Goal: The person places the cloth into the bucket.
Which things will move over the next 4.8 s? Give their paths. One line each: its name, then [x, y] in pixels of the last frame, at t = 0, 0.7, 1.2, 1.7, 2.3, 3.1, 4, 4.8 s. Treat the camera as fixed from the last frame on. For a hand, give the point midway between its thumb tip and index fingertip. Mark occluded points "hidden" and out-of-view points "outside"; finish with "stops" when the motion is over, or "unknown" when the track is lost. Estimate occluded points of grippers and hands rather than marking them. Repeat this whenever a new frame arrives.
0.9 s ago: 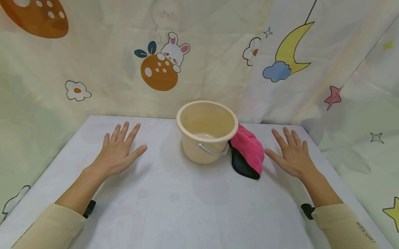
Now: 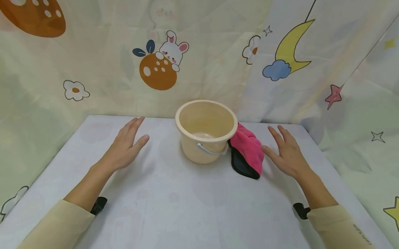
pink and black cloth: [247, 151] [247, 151] [247, 151] [244, 152] [245, 153] [251, 154] [262, 134] [251, 102]
left hand: [146, 127] [166, 118] [174, 119] [180, 119] stops
right hand: [268, 137] [251, 136] [241, 135] [238, 137] [239, 142] [248, 138] [262, 116] [255, 79]

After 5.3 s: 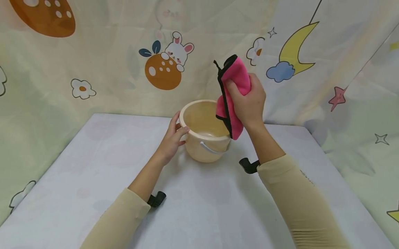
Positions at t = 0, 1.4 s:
pink and black cloth: [232, 97] [206, 119]
right hand: [236, 79] [205, 113]

